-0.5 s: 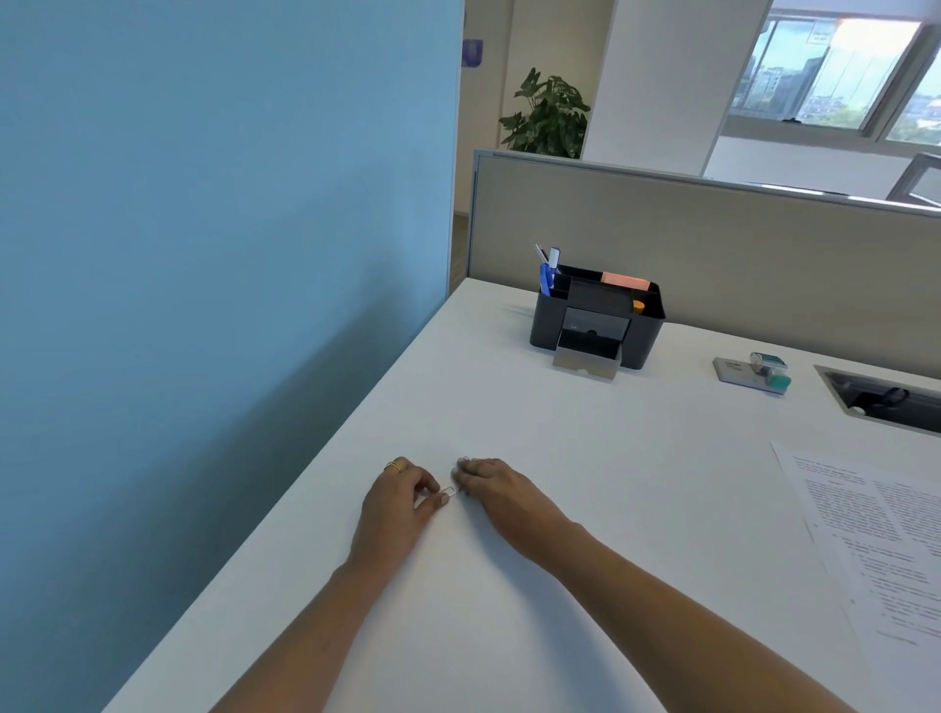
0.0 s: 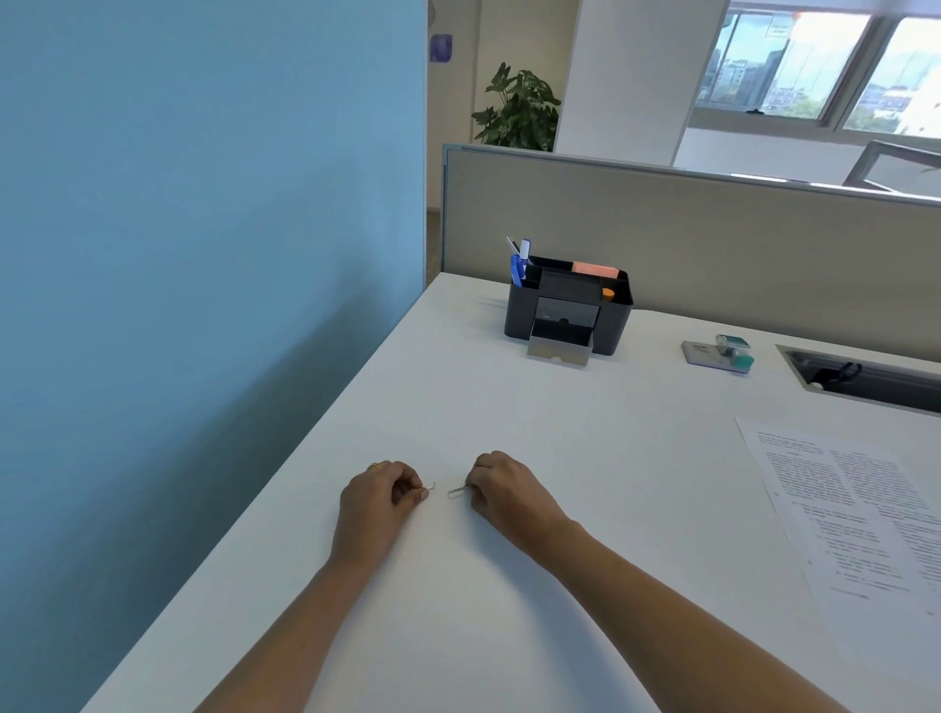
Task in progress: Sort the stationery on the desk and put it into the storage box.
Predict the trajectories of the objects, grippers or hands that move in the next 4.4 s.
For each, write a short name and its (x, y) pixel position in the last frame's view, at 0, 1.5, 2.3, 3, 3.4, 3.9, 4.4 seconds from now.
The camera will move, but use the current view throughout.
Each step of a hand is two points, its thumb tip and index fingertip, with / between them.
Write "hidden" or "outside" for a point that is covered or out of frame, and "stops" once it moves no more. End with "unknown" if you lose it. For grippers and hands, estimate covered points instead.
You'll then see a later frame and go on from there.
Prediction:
small metal paper clip: (429, 488) (555, 322) hidden hidden hidden hidden hidden
silver paper clip: (457, 490) (563, 332) hidden hidden hidden hidden hidden
left hand: (423, 490)/(421, 493) (548, 324)/(548, 321) (551, 339)/(545, 276) (527, 331)/(539, 288) (530, 354)/(534, 305) (530, 354)/(532, 308) (542, 324)/(543, 283)
right hand: (485, 484)/(483, 496) (578, 325)/(573, 327) (563, 337)/(589, 284) (572, 349)/(586, 307) stops

